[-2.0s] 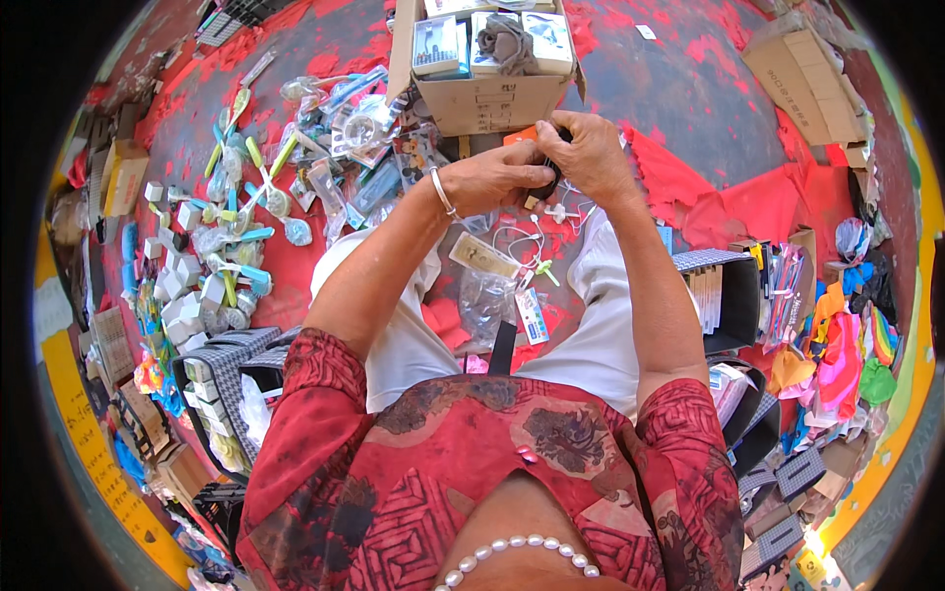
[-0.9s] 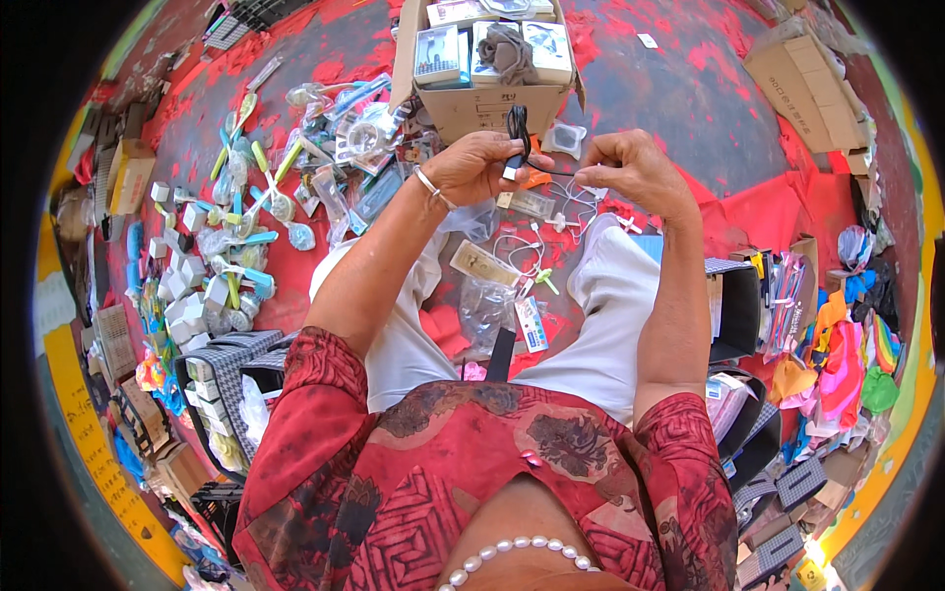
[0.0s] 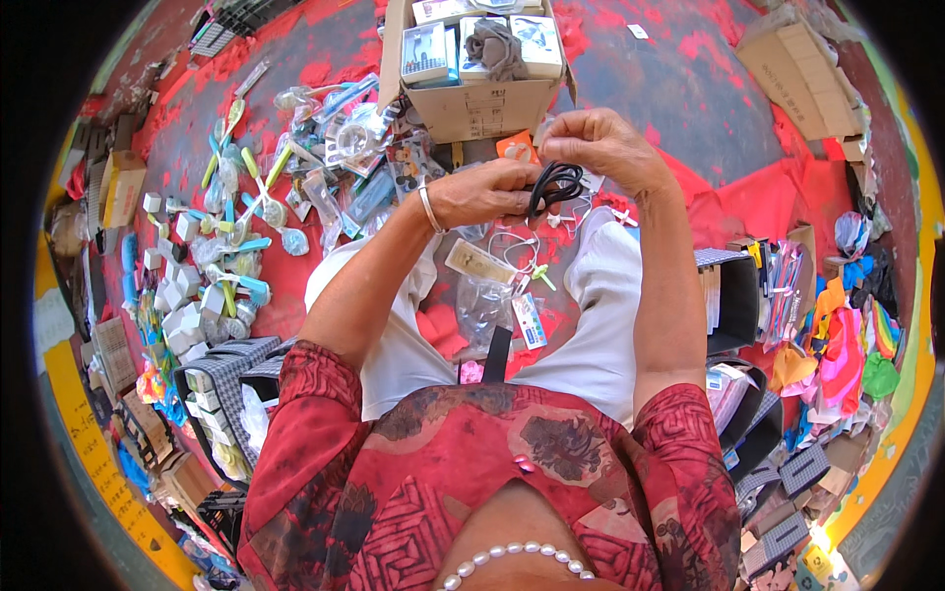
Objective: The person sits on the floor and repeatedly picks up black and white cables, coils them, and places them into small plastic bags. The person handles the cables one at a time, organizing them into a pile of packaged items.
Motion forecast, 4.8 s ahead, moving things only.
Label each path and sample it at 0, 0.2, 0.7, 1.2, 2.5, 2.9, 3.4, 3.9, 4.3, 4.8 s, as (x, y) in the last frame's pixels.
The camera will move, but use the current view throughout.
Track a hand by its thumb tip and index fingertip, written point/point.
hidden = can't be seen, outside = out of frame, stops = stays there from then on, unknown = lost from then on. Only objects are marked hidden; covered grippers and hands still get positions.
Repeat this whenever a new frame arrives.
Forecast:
black USB cable: (555, 186) (530, 152) (527, 136) (529, 132) (520, 135) (548, 193) (518, 126) (521, 122) (519, 168) (526, 158)
left hand: (553, 210)/(551, 214) (530, 172)/(542, 178) (510, 154)/(521, 153) (537, 154)/(537, 160) (510, 154)/(500, 149) (527, 206)/(534, 192) (507, 127)/(531, 134) (511, 117)/(530, 111) (524, 176)/(537, 167) (530, 140)/(530, 172)
right hand: (547, 142)/(551, 155) (534, 126)/(539, 145) (505, 139)/(521, 145) (530, 116)/(532, 136) (539, 165)/(541, 165) (549, 157)/(562, 160) (554, 117)/(555, 121) (537, 125)/(538, 119) (523, 132)/(534, 123) (526, 138)/(530, 130)

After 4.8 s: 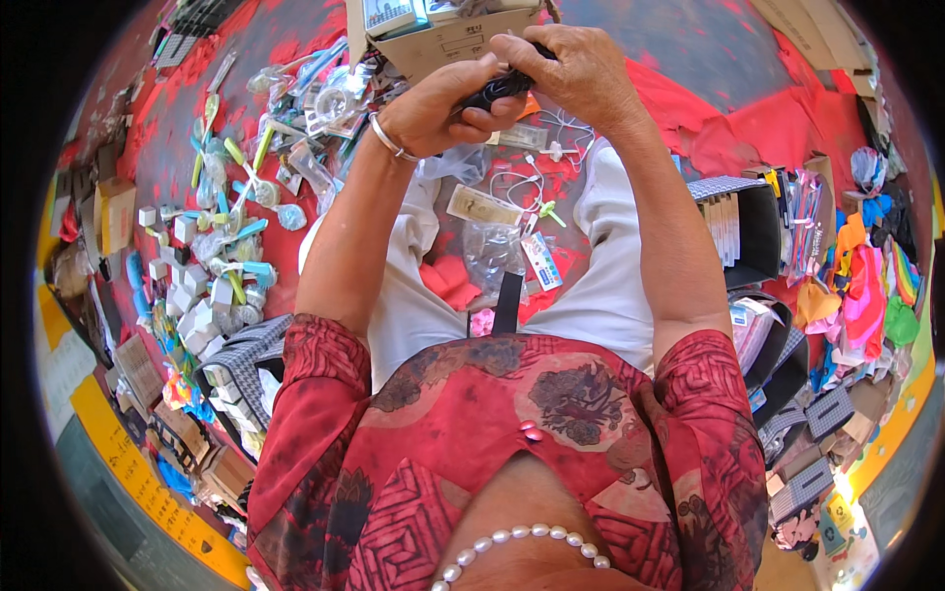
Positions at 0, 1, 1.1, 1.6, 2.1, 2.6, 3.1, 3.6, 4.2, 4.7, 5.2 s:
black USB cable: (503, 84) (523, 72) (520, 73) (526, 71) (490, 69) (577, 30) (580, 36) (517, 92) (485, 95) (464, 98) (408, 90)
translucent plastic bag: (461, 163) (461, 163) (461, 163) (461, 163) (461, 163) (450, 146) (465, 143) (499, 113) (430, 115) (446, 109) (411, 96)
left hand: (501, 63)/(509, 98) (520, 86)/(505, 71) (523, 75)/(516, 73) (524, 76)/(536, 95) (500, 81)/(498, 69) (419, 147)/(400, 149) (434, 122)/(441, 117) (456, 77)/(466, 53) (503, 100)/(546, 78) (343, 77)/(424, 33) (364, 70)/(392, 62)
right hand: (501, 63)/(506, 56) (503, 37)/(515, 64) (504, 37)/(518, 62) (499, 42)/(515, 66) (478, 49)/(494, 67) (583, 4)/(591, 27) (596, 13)/(599, 37) (526, 66)/(542, 75) (482, 142)/(482, 133) (473, 96)/(467, 94) (604, 85)/(603, 93)

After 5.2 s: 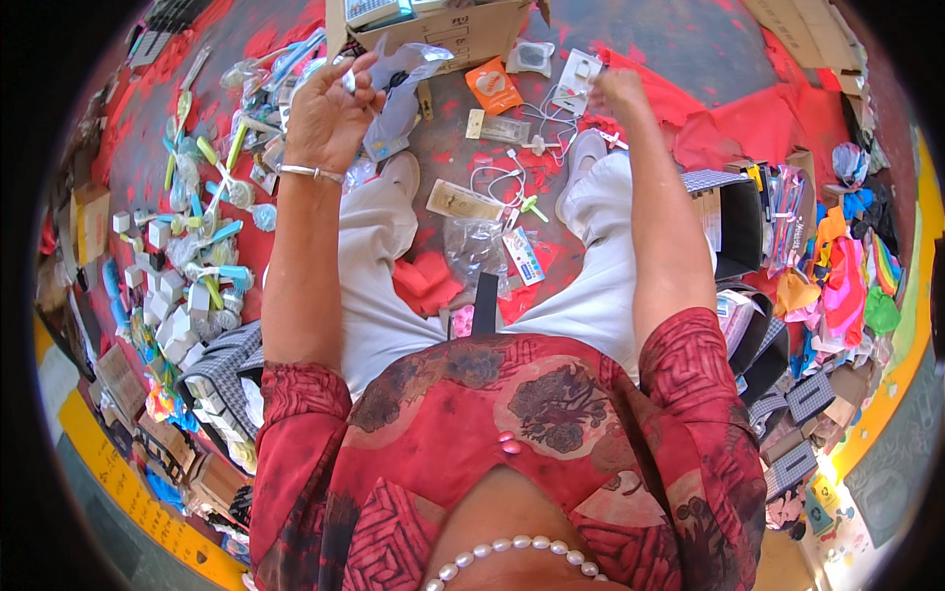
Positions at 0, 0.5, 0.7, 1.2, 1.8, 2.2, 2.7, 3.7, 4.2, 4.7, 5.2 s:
black USB cable: (393, 86) (441, 110) (435, 112) (449, 105) (451, 107) (457, 104) (449, 106) hidden hidden hidden hidden
translucent plastic bag: (396, 92) (447, 113) (437, 118) (440, 115) (444, 114) (449, 110) (439, 121) stops
white charging cable: (549, 118) (549, 118) (549, 118) (539, 123) (687, 59) (706, 71) (704, 55) (597, 34) (618, 41) (594, 30) outside
white carded adapter package: (576, 81) (576, 81) (576, 81) (576, 81) (621, 84) (606, 99) stops
left hand: (346, 64)/(376, 55) (396, 112)/(399, 113) (386, 130)/(393, 128) (374, 126)/(378, 125) (374, 131)/(378, 129) (384, 139)/(386, 139) (405, 114)/(375, 109) (457, 45)/(479, 53) (493, 68)/(503, 60) (576, 119)/(581, 111) (318, 14)/(329, 23)
right hand: (592, 80)/(590, 88) (573, 126)/(576, 126) (595, 83)/(592, 81) (552, 134)/(553, 132) (706, 64)/(694, 56) (755, 89)/(743, 78) (740, 49)/(727, 47) (698, 45)/(693, 49) (722, 24)/(706, 23) (642, 1)/(619, 5) (784, 68)/(781, 64)

